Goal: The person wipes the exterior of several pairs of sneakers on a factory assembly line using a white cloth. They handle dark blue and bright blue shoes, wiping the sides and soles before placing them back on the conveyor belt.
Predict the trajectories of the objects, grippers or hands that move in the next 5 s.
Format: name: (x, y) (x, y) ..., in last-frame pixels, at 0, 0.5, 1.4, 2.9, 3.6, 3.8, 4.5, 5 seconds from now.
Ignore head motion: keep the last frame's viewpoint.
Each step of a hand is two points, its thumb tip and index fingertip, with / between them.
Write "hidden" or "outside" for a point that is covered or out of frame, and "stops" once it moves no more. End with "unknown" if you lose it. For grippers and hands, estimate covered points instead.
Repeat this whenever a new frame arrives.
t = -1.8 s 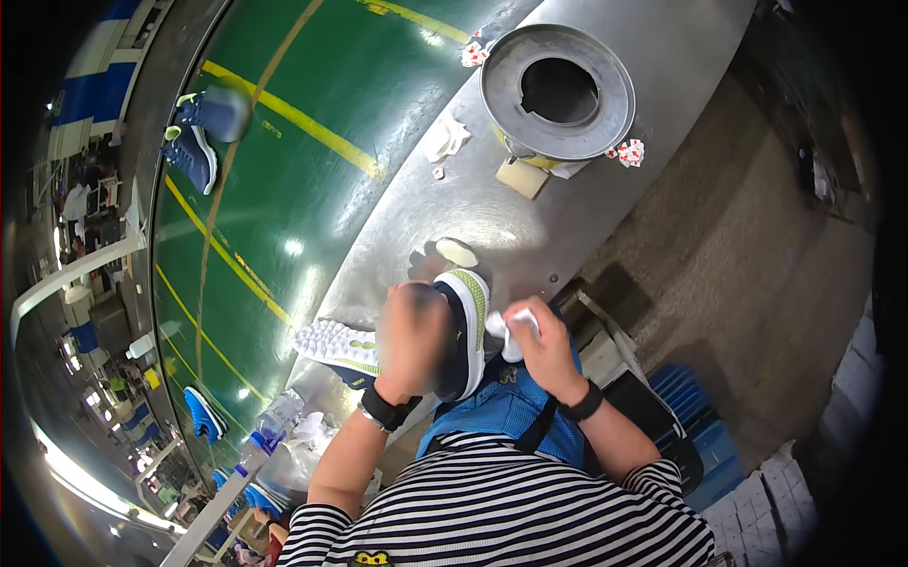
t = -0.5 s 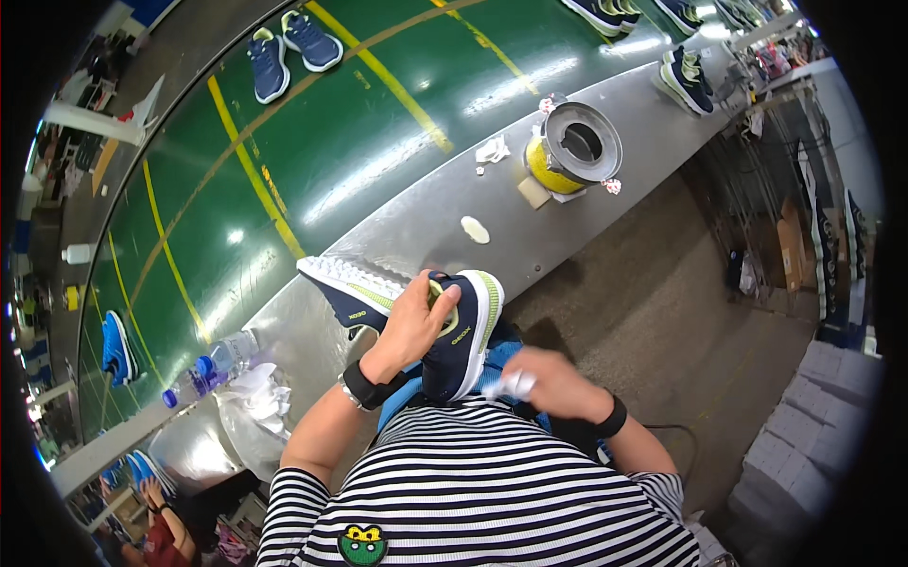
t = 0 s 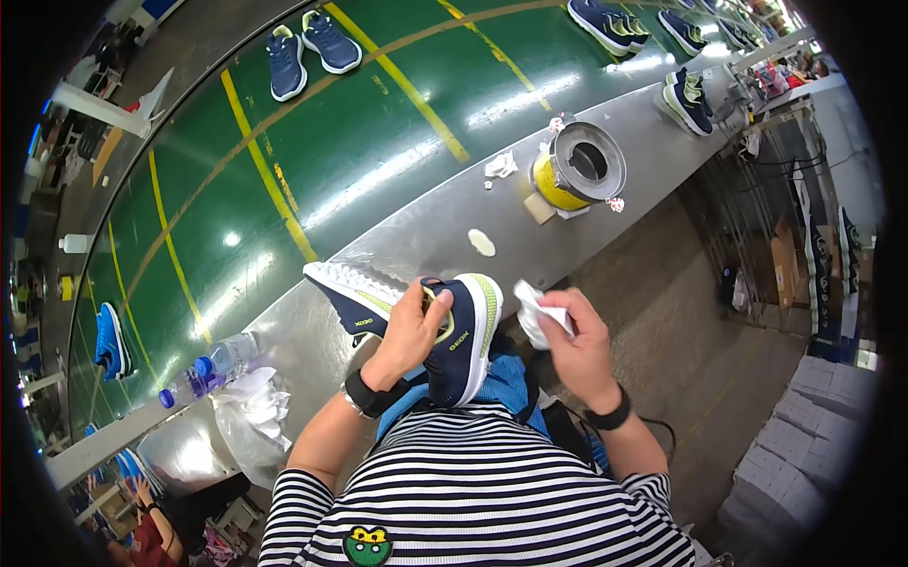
navy sneaker with white and lime sole: (461, 337) (457, 303) (463, 348) (428, 299) (274, 317) (264, 354) (303, 358) (263, 334)
navy sneaker with white and lime sole: (355, 296) (355, 296) (355, 296) (355, 296) (355, 296) (355, 296) (331, 301) (356, 298)
white wiping cloth: (539, 313) (511, 339) (538, 259) (452, 391) (480, 325) (430, 287) (403, 313) (403, 313)
left hand: (446, 294)/(439, 289) (448, 301)/(437, 269) (440, 309)/(440, 296) (394, 255)/(396, 246) (251, 299)/(243, 279) (274, 373)/(258, 341) (325, 379)/(305, 363) (287, 364)/(245, 338)
right hand: (540, 330)/(539, 306) (523, 347)/(517, 333) (569, 241)/(569, 239) (483, 382)/(470, 372) (502, 297)/(495, 289) (450, 297)/(448, 260) (367, 330)/(358, 275) (389, 331)/(397, 280)

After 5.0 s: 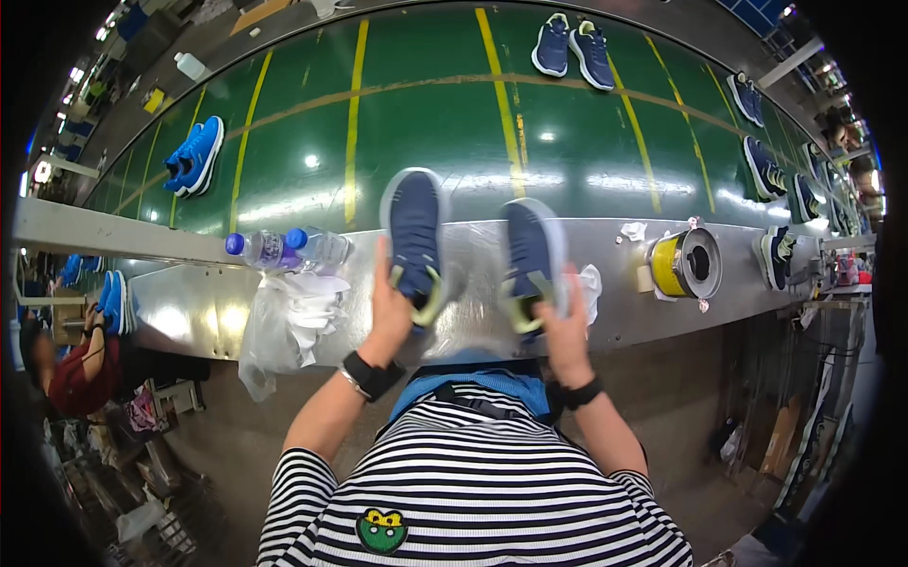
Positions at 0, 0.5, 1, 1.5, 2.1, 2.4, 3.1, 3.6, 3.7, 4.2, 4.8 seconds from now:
navy sneaker with white and lime sole: (416, 241) (436, 277) (436, 275) (435, 271) (428, 276) stops
navy sneaker with white and lime sole: (533, 262) (512, 277) (499, 280) (501, 279) (531, 285) (560, 287) (549, 280) (503, 269) (501, 269) (500, 269) (491, 270)
left hand: (407, 284)/(381, 235) (417, 292)/(431, 289) (432, 292)/(429, 275) (435, 300)/(418, 271) (527, 417)/(542, 396) (525, 345)/(539, 316) (517, 318)/(495, 279) (503, 285)/(494, 268) (504, 287)/(495, 269) (507, 292)/(486, 268) (498, 282)/(500, 277)
right hand: (541, 306)/(567, 268) (545, 300)/(534, 281) (532, 299)/(515, 288) (532, 306)/(511, 294) (550, 307)/(529, 292) (573, 309)/(538, 288) (565, 307)/(536, 291) (554, 312)/(546, 305) (534, 317)/(535, 306) (526, 328)/(526, 314) (498, 353)/(500, 319)

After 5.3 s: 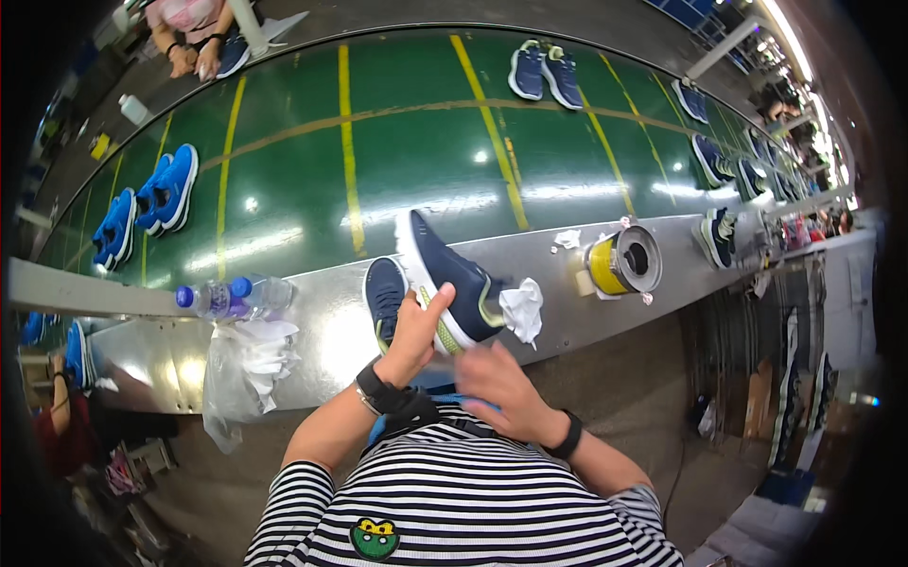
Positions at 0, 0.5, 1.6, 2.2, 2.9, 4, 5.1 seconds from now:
navy sneaker with white and lime sole: (384, 296) (384, 296) (384, 296) (384, 296) (387, 297) (358, 306) (358, 306)
navy sneaker with white and lime sole: (447, 281) (453, 289) (474, 290) (478, 300) (437, 285) (433, 287) (452, 267)
white wiping cloth: (522, 309) (522, 309) (522, 309) (522, 309) (522, 309) (501, 308) (571, 323)
left hand: (448, 278)/(447, 265) (444, 292)/(458, 293) (464, 340)/(454, 316) (385, 332)/(376, 310) (373, 335)/(359, 298) (434, 302)/(412, 279) (460, 280)/(435, 263)
right hand: (470, 405)/(463, 374) (467, 360)/(475, 331) (476, 364)/(479, 346) (479, 359)/(483, 338) (440, 347)/(439, 341) (511, 304)/(515, 294) (576, 302)/(570, 294)

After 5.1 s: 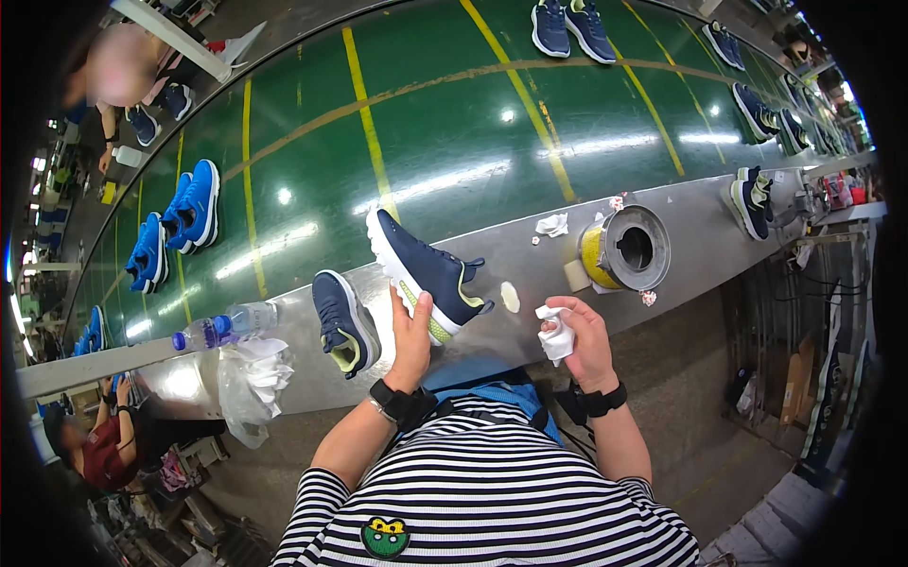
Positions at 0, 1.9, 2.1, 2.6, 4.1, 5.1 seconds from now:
navy sneaker with white and lime sole: (343, 322) (343, 322) (337, 311) (600, 101) (669, 109) (669, 109)
navy sneaker with white and lime sole: (426, 274) (374, 297) (376, 293) (665, 121) (678, 103) (678, 103)
white wiping cloth: (555, 335) (468, 304) stops
navy sneaker with white and lime sole: (748, 206) (748, 206) (748, 206) (748, 206) (718, 142) (316, 330)
navy sneaker with white and lime sole: (760, 197) (760, 197) (760, 197) (760, 197) (717, 96) (377, 322)
left hand: (423, 294)/(405, 272) (380, 379)/(394, 377) (326, 366)/(332, 364) (327, 294)/(328, 286) (470, 313)/(471, 309) (389, 369)/(359, 326)
right hand: (559, 312)/(552, 303) (401, 361)/(367, 339) (369, 370)/(355, 349) (642, 192)/(648, 150) (735, 130)/(729, 99) (457, 365)/(454, 352)

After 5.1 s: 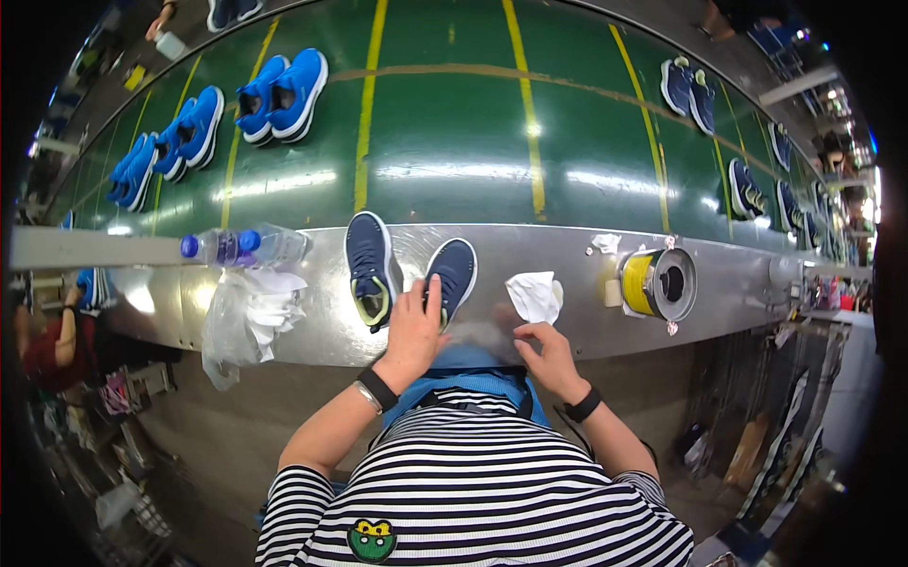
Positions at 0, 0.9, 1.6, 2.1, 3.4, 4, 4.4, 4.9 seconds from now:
white wiping cloth: (535, 296) (535, 296) (535, 296) (535, 296) (492, 299) (432, 294) (361, 262) (360, 249)
navy sneaker with white and lime sole: (450, 281) (442, 300) (446, 298) (450, 286) (443, 274) stops
clear plastic bottle with blue cap: (275, 245) (275, 245) (275, 245) (275, 245) (275, 245) (275, 245) (285, 242) (280, 226)
left hand: (445, 333)/(437, 279) (440, 323)/(420, 286) (440, 326)/(420, 287) (447, 319)/(419, 276) (496, 302)/(495, 287) (297, 269)/(251, 259) (307, 252)/(271, 225) (296, 248)/(313, 215)
right hand: (519, 345)/(520, 333) (474, 271)/(467, 261) (471, 270)/(469, 269) (588, 257)/(591, 256) (506, 296)/(503, 282) (424, 271)/(413, 264) (351, 256)/(345, 251) (350, 241)/(347, 236)

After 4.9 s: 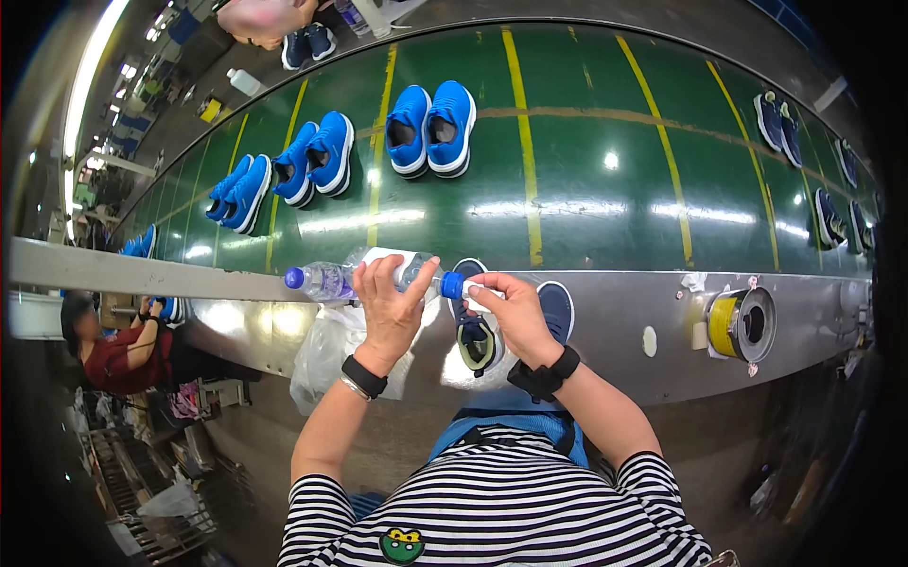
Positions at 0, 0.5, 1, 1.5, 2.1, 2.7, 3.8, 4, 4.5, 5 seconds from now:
white wiping cloth: (478, 296) (481, 291) (596, 341) (567, 333) (568, 328) (568, 325) (565, 323) (567, 328) (565, 321) (563, 320)
navy sneaker with white and lime sole: (553, 316) (553, 316) (553, 316) (546, 337) (543, 338) stops
clear plastic bottle with blue cap: (402, 272) (402, 272) (413, 293) stops
left hand: (414, 293)/(435, 263) (414, 292)/(422, 252) (384, 329)/(356, 314) (539, 333)/(512, 280) (538, 338)/(514, 284) stops
right hand: (471, 289)/(466, 284) (477, 284)/(472, 278) (592, 334)/(591, 328) (560, 327)/(562, 321) (559, 323)/(560, 320) stops

